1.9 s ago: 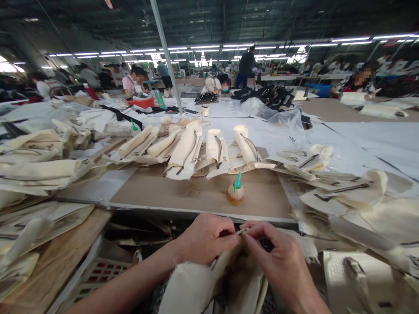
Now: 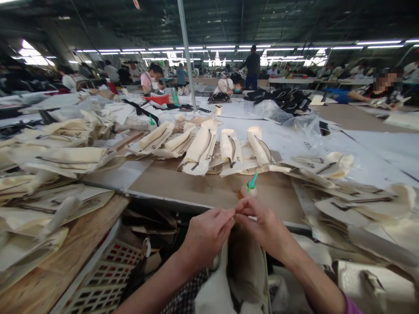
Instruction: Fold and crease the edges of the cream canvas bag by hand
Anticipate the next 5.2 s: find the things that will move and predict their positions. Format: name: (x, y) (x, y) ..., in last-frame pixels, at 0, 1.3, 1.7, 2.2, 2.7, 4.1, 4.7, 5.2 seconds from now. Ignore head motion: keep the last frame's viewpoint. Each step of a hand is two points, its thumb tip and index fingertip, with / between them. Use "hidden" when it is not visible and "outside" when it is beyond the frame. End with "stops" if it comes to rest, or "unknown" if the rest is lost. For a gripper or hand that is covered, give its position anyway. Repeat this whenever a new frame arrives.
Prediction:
cream canvas bag: (236, 272) (246, 271) (249, 275) (246, 270) (244, 270) (238, 261) (235, 248) (235, 246)
left hand: (229, 221)/(235, 217) (246, 237)/(249, 234) (254, 229)/(250, 234) (250, 226)/(244, 231) (248, 226)/(244, 232) (238, 223)/(241, 230) (230, 225)/(232, 212) (236, 220)/(237, 221)
right hand: (238, 215)/(241, 214) (274, 286)/(262, 259) (274, 284)/(263, 254) (272, 278)/(262, 247) (263, 259)/(251, 260) (256, 254)/(242, 235) (246, 239)/(236, 224) (251, 237)/(240, 223)

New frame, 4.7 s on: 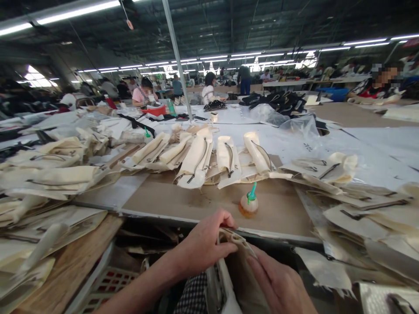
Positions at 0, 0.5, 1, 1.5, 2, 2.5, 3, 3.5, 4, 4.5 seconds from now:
left hand: (230, 248)/(231, 233) (236, 242)/(238, 243) (233, 239)/(238, 238) (231, 235)/(239, 236) (232, 235)/(236, 243) (234, 232)/(233, 240) (233, 232)/(232, 242) (232, 232)/(231, 240) (231, 234)/(232, 243) (233, 233)/(232, 243)
right hand: (250, 263)/(238, 244) (255, 262)/(242, 244) (256, 257)/(243, 237) (253, 259)/(242, 237) (255, 257)/(244, 237) (256, 255)/(245, 237) (249, 253)/(244, 235) (253, 247)/(243, 235) (254, 244)/(254, 261) (250, 243)/(244, 230)

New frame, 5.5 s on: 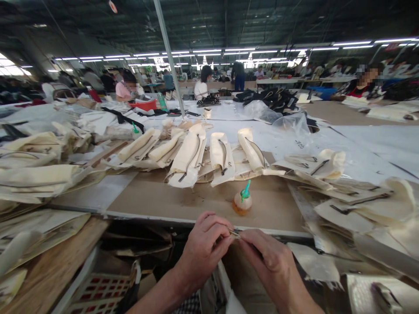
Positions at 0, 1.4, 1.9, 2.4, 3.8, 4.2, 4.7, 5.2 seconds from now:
cream canvas bag: (238, 279) (228, 271) hidden hidden (242, 280) (242, 279) (237, 278) (231, 275)
left hand: (228, 235)/(230, 245) (226, 240)/(222, 239) unknown
right hand: (245, 243)/(239, 246) (241, 238)/(235, 235) unknown

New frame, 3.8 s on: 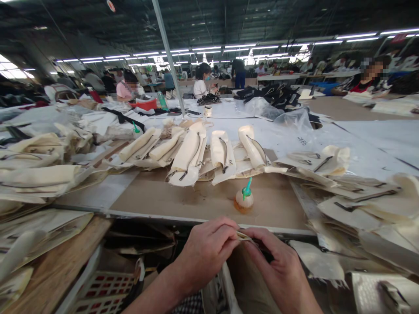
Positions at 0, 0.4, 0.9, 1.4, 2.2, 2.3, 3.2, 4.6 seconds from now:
cream canvas bag: (244, 279) (244, 278) (239, 277) (232, 274) (230, 268) (232, 267) (238, 269) (233, 275)
left hand: (234, 238)/(236, 246) (231, 237)/(233, 244) (231, 236)/(223, 242) (224, 250)/(220, 237) (218, 236)/(226, 233) (219, 236)/(228, 233) (223, 235)/(232, 232) (228, 250)/(229, 242)
right hand: (249, 246)/(243, 240) (247, 245)/(241, 240) (244, 246)/(239, 244) (235, 239)/(231, 240) (237, 235)/(231, 233) (238, 234)/(231, 233) (243, 229)/(237, 230) (234, 235)/(229, 236)

